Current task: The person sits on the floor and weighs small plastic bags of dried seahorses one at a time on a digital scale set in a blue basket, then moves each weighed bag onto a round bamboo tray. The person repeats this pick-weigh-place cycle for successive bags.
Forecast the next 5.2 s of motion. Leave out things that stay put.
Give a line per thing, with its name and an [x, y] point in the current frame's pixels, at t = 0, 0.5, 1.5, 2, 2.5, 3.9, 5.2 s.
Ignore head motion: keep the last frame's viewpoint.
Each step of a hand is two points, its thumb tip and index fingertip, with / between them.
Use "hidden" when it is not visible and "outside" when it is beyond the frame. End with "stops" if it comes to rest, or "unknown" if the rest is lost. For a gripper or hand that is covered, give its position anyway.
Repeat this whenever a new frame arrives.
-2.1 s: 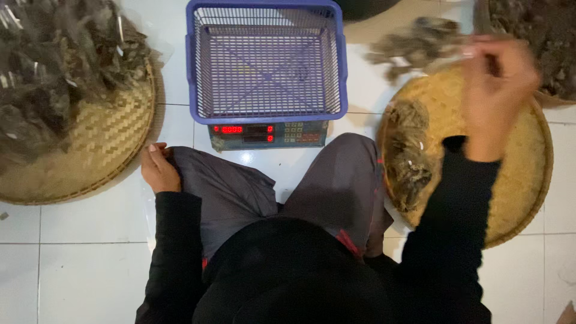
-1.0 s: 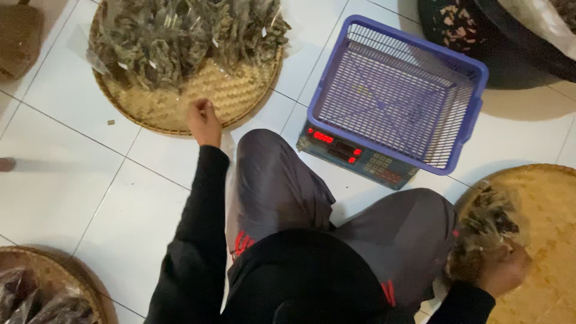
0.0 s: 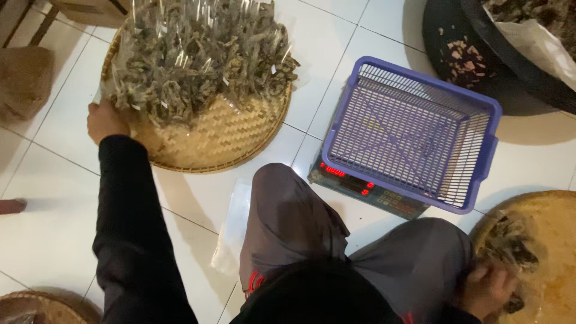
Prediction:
clear bag of dried seahorses: [133, 95] [184, 114] [390, 167] [392, 174] stops
left hand: [126, 105]/[111, 99] [146, 109]/[150, 109] [357, 158]/[367, 151] [354, 167]/[373, 155] [265, 156]/[252, 141] [270, 163]/[265, 157] [275, 171]/[267, 171]
right hand: [489, 272]/[488, 267] [472, 247]/[473, 246] [471, 249]/[474, 245] [472, 248]/[476, 243] [475, 249]/[478, 245] [551, 103]/outside [539, 97]/[541, 90]

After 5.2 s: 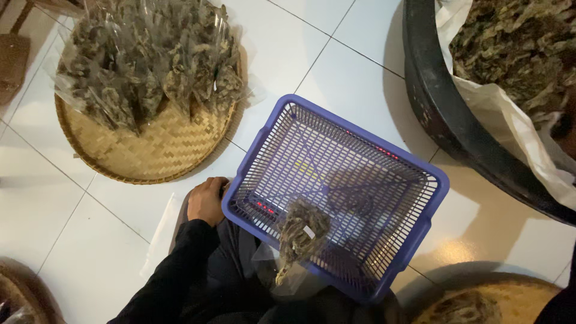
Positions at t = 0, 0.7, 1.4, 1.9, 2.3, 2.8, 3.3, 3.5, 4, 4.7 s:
handful of loose dried seahorses: hidden hidden hidden [179, 165] [193, 146] stops
left hand: [230, 185]/[225, 182] [235, 183]/[231, 181] [236, 173]/[233, 171] [245, 173]/[242, 171] [252, 194]/[246, 174] [255, 187]/[253, 181] [256, 182]/[248, 174] [258, 188]/[257, 178] [256, 188]/[254, 180] [253, 174]/[250, 174]
right hand: [547, 153]/[555, 144] outside outside [188, 158]/[184, 144] [201, 138]/[193, 119] [214, 131]/[212, 125] [217, 133]/[206, 122] [199, 151]/[185, 143] [194, 145]/[190, 137] [271, 248]/[282, 239]

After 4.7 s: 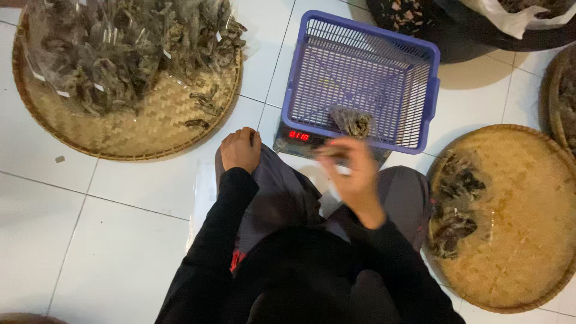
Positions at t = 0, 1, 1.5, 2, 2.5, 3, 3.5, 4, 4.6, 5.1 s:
clear bag of dried seahorses: [353, 123] [353, 123] [353, 123] [393, 111] [572, 220] [453, 257] [458, 262] stops
left hand: [257, 134]/[252, 137] [253, 133]/[250, 134] [252, 132]/[248, 133] [242, 130]/[239, 131] [234, 130]/[231, 130] [230, 129]/[226, 129] [234, 134]/[231, 130] [177, 60]/[167, 43] [194, 44]/[184, 10] [190, 50]/[184, 40]
right hand: [322, 159]/[332, 144] [409, 149]/[414, 141] [385, 154]/[377, 141] [430, 114]/[430, 114] outside [448, 290]/[452, 290] [463, 298]/[471, 294] [418, 229]/[425, 225] [416, 221]/[424, 218] [412, 219]/[417, 217]

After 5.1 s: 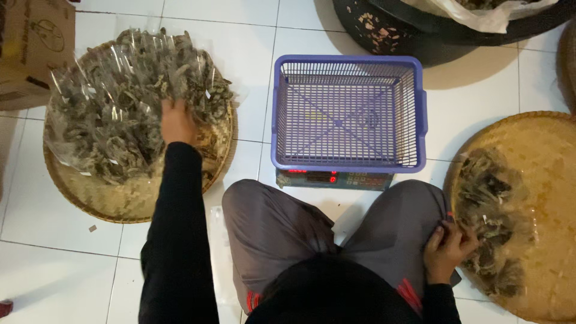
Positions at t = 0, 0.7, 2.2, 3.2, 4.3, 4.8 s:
clear bag of dried seahorses: [180, 95] [355, 131] [348, 155] stops
left hand: [189, 106]/[182, 99] [327, 102]/[331, 99] [219, 168]/[207, 161] [210, 145]/[208, 139] [198, 136]/[195, 128] [342, 174]/[340, 161]

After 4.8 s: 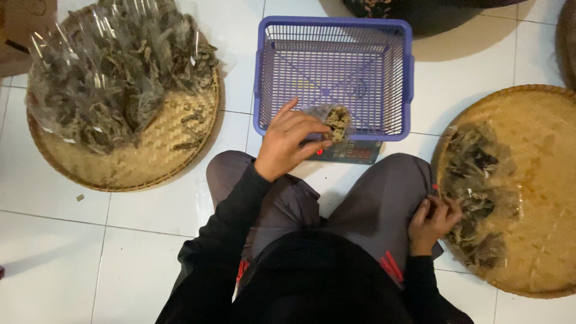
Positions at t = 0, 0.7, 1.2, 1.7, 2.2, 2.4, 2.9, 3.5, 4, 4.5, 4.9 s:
clear bag of dried seahorses: [333, 123] [333, 123] [333, 123] [333, 123] [333, 123] [333, 123] [333, 123] [333, 123] [333, 123] [355, 98] outside
left hand: [327, 144]/[325, 130] [218, 144]/[207, 138] [214, 144]/[208, 138] [188, 123]/[178, 123] [203, 113]/[200, 112] [202, 110]/[199, 110] [312, 146]/[316, 134] [218, 141]/[209, 133] [217, 145]/[207, 138] [214, 142]/[207, 139] [211, 142]/[204, 138]
right hand: [428, 200]/[431, 197] [443, 189]/[450, 185] [368, 136]/[362, 128] [435, 162]/[432, 159] [426, 165]/[424, 161] [422, 166]/[422, 160] [415, 165]/[415, 158] [413, 165]/[414, 158] [376, 140]/[373, 128] [394, 90]/[396, 94] outside

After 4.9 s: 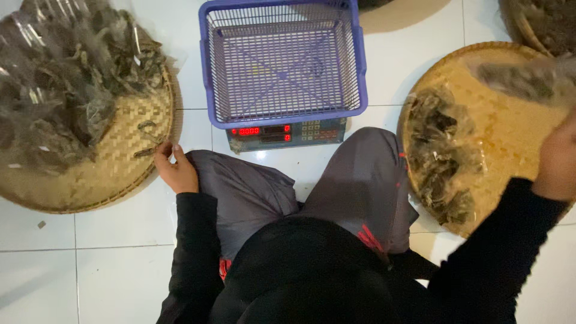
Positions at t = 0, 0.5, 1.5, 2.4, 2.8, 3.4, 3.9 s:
clear bag of dried seahorses: [522, 79] [463, 190] stops
clear bag of dried seahorses: hidden hidden [51, 125] [94, 97] [259, 66] [293, 109] [293, 106]
left hand: [176, 145]/[168, 142] [173, 146]/[167, 143] [65, 127]/[34, 107] [77, 99]/[70, 105] [237, 50]/[240, 44] [268, 126]/[280, 120] [157, 126]/[146, 116]
right hand: [570, 109]/[562, 106] [484, 199]/[483, 203] [407, 178]/[405, 173] [398, 165]/[398, 160] stops

